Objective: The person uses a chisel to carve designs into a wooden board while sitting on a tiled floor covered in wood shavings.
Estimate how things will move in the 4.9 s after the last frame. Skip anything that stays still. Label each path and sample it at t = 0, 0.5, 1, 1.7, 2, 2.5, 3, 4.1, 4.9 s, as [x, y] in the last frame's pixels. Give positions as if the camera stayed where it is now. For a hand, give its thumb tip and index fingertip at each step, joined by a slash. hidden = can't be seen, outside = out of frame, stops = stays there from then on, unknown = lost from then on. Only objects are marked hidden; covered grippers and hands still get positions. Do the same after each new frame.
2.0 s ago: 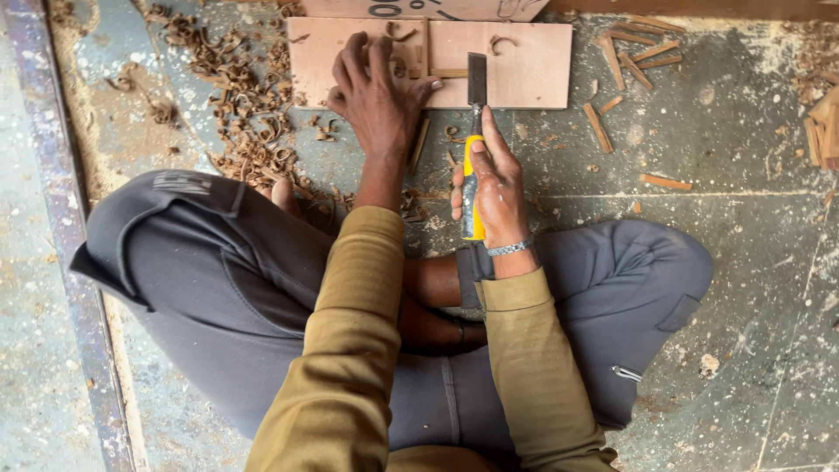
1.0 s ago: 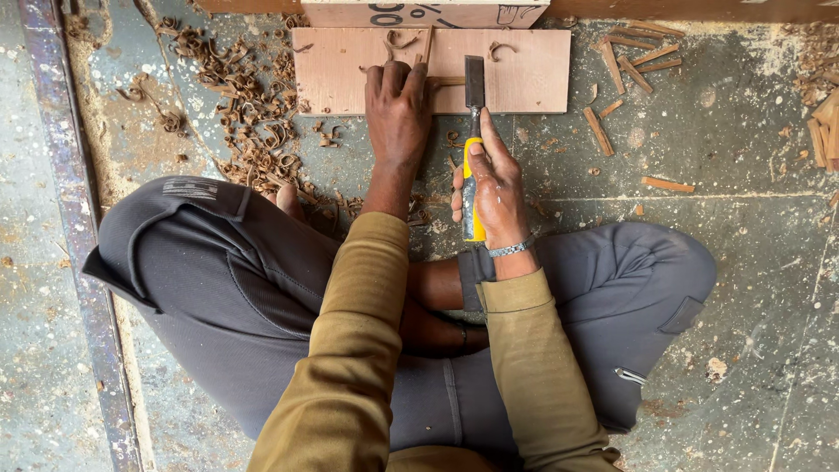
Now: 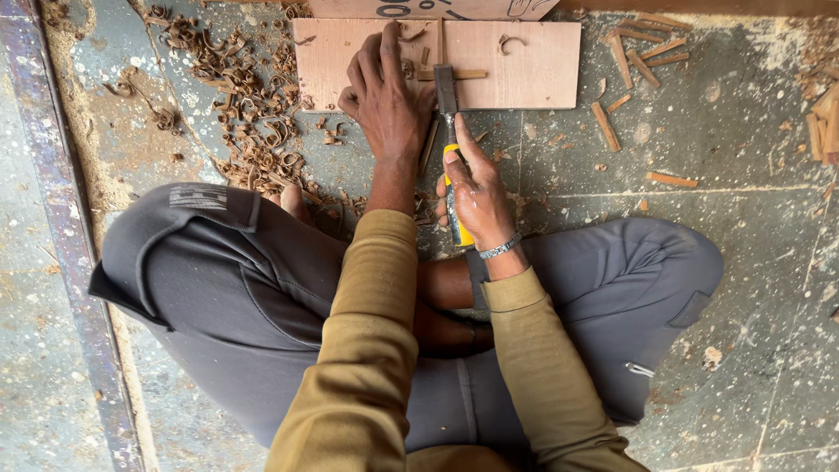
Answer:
yellow-handled chisel: [452, 153] [449, 143] [449, 109] [493, 188] [488, 183] [490, 168] [479, 162] [504, 176] [497, 173]
thin wooden strip: [440, 43] [443, 41] [453, 38] [470, 34] hidden hidden hidden hidden hidden
thin wooden strip: hidden hidden hidden hidden hidden hidden hidden [464, 56] [441, 51]
left hand: [440, 85]/[388, 19] [447, 82]/[386, 15] [447, 87]/[398, 15] [461, 30]/[456, 28] [587, 36]/[590, 34] [601, 167]/[607, 164] [599, 175]/[622, 152] [452, 93]/[453, 72] [444, 86]/[413, 63]
right hand: [446, 156]/[456, 117] [443, 129]/[452, 87] [453, 103]/[460, 69] [501, 185]/[503, 153] [494, 176]/[496, 147] [490, 158]/[511, 125] [475, 172]/[489, 131] [509, 173]/[514, 141] [499, 173]/[506, 140]

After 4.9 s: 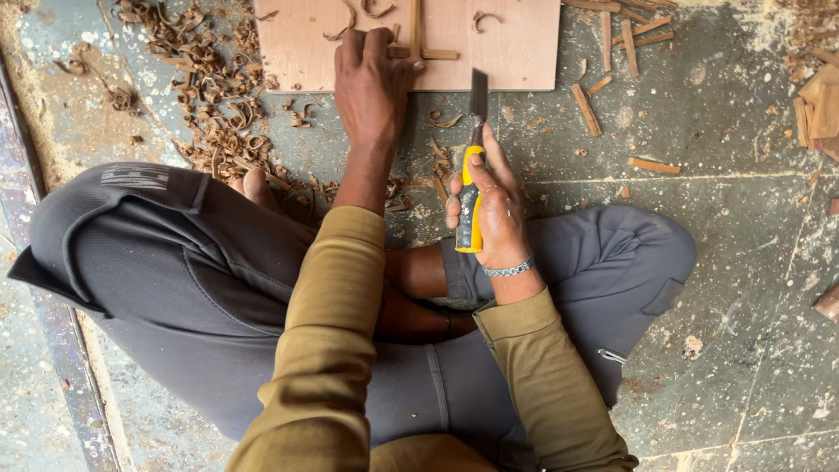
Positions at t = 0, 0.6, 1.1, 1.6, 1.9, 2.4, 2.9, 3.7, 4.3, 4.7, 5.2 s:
yellow-handled chisel: [473, 159] [464, 137] [441, 146] [437, 152] [435, 151] [420, 137] [423, 126] [448, 110] [426, 122] [425, 88] [467, 87]
left hand: [420, 66]/[387, 42] [416, 70]/[391, 32] [420, 68]/[385, 19] [418, 70]/[383, 10] [418, 71]/[384, 11] [407, 73]/[380, 12] [391, 69]/[378, 5] [420, 68]/outside [411, 71]/outside [416, 71]/outside [419, 64]/[398, 17]
right hand: [473, 158]/[484, 123] [455, 138]/[475, 99] [434, 175]/[447, 126] [430, 171]/[442, 128] [429, 164]/[443, 122] [409, 144]/[430, 100] [418, 136]/[432, 98] [446, 113]/[454, 73] [423, 113]/[433, 71] [422, 93]/[433, 50] [458, 102]/[476, 62]

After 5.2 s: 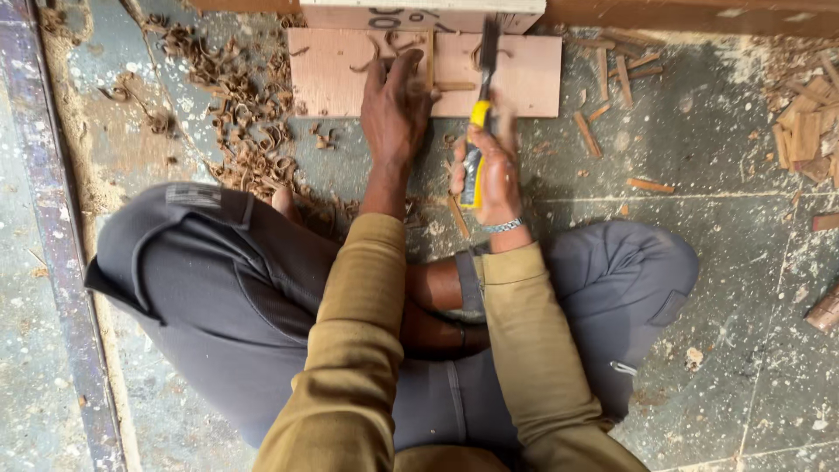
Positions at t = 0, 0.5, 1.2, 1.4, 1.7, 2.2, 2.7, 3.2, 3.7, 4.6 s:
yellow-handled chisel: [480, 114] [497, 133] [453, 173] [449, 175] [449, 175] [446, 175] [439, 169] [440, 154] [439, 118] [498, 148]
left hand: [433, 93]/[415, 51] [433, 88]/[421, 89] [429, 101]/[396, 64] [423, 103]/[396, 58] [427, 99]/[396, 51] [425, 100]/[395, 51] [426, 99]/[394, 53] [419, 105]/[393, 55] [432, 102]/[393, 53] [439, 84]/[417, 84]
right hand: [473, 128]/[488, 91] [485, 158]/[502, 115] [455, 189]/[463, 150] [448, 193]/[458, 155] [449, 193]/[458, 154] [446, 195]/[457, 156] [437, 189]/[450, 152] [437, 158]/[450, 122] [436, 129]/[447, 95] [504, 157]/[513, 122]

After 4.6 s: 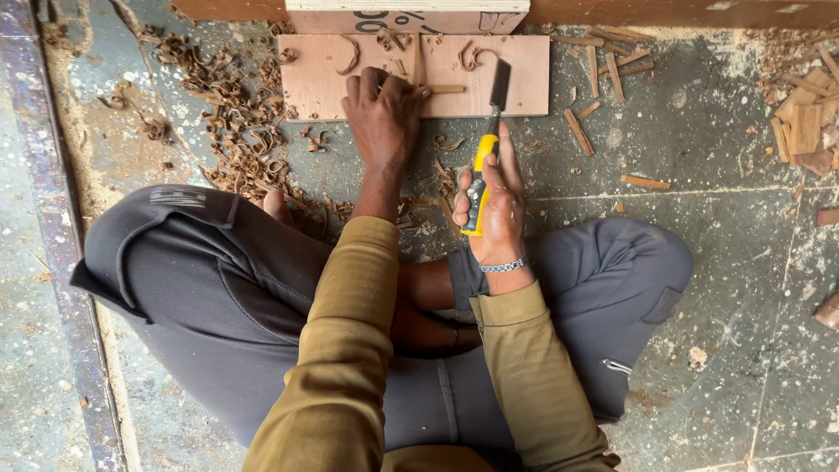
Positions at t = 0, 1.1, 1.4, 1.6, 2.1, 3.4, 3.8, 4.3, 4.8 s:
yellow-handled chisel: [488, 147] [431, 173] [424, 157] [423, 141] [432, 176] [422, 119] [473, 122] [503, 148] [468, 152]
left hand: [430, 86]/[408, 86] [420, 101]/[380, 57] [423, 99]/[376, 53] [420, 102]/[375, 50] [422, 106]/[380, 53] [425, 98]/[375, 50] [430, 103]/[389, 47] [419, 83]/[404, 85] [424, 98]/[385, 68]
right hand: [493, 156]/[502, 121] [425, 189]/[439, 148] [420, 162]/[434, 122] [416, 148]/[432, 110] [429, 190]/[441, 150] [416, 129]/[428, 90] [478, 120]/[483, 96] [508, 153]/[520, 119] [467, 164]/[482, 125]

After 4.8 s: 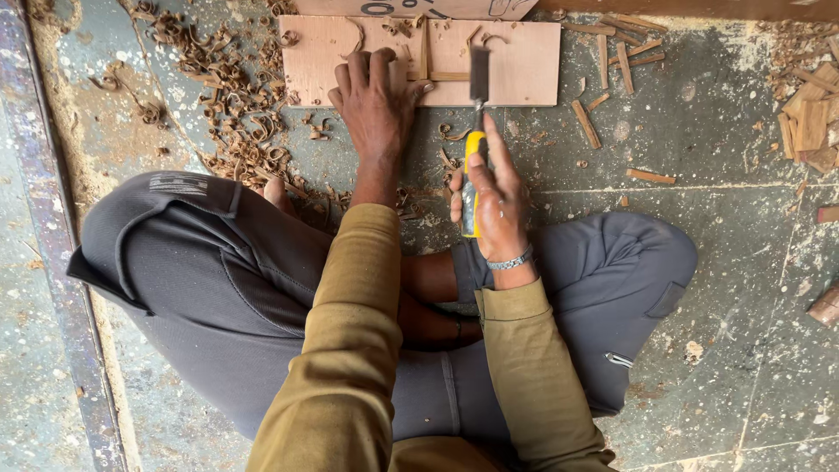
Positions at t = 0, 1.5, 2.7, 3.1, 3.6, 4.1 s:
yellow-handled chisel: [475, 142] [432, 117] [511, 143] [494, 142] [482, 146] [473, 147]
thin wooden strip: [423, 49] hidden hidden [420, 70] [421, 65] [423, 59]
left hand: [428, 85]/[390, 52] [429, 90]/[382, 37] [402, 11]/[397, 15] [418, 21]/[406, 20] [426, 29]/[403, 43] [425, 99]/[388, 44]
right hand: [474, 154]/[489, 114] [426, 132]/[441, 93] [519, 143]/[528, 112] [499, 147]/[506, 115] [486, 151]/[490, 118] [470, 154]/[482, 118]

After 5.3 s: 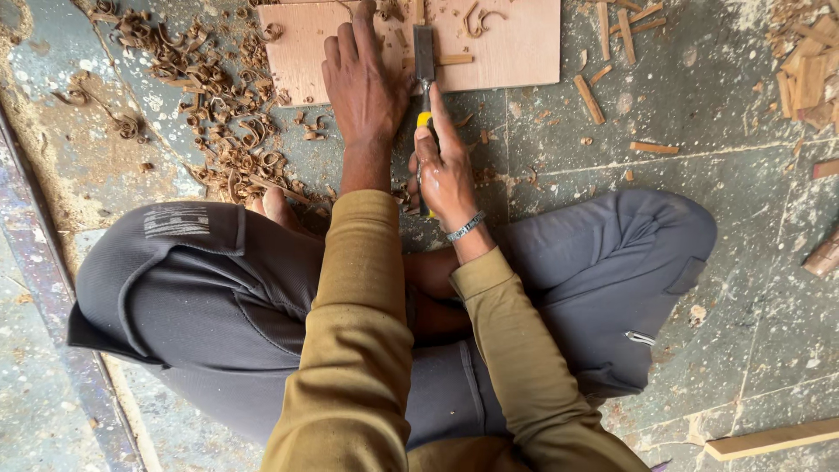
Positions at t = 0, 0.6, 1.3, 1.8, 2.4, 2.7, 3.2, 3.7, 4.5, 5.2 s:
yellow-handled chisel: [425, 121] [426, 107] [502, 93] [473, 110] [437, 141] [433, 115] [430, 121] [443, 98] [487, 117] [434, 136]
left hand: [416, 70]/[365, 1] [400, 66]/outside [405, 52]/[410, 25] [425, 57]/[403, 56] [414, 75]/[370, 25] [416, 79]/[369, 24] [416, 70]/[367, 21] [428, 70]/[369, 17] [419, 54]/[401, 63] [412, 70]/[376, 20]
right hand: [416, 130]/[437, 86] [420, 121]/[432, 73] [511, 97]/[523, 61] [472, 114]/[486, 71] [431, 147]/[443, 103] [431, 125]/[441, 88] [424, 108]/[433, 61] [460, 78]/[439, 71] [491, 118]/[500, 77] [427, 142]/[439, 99]

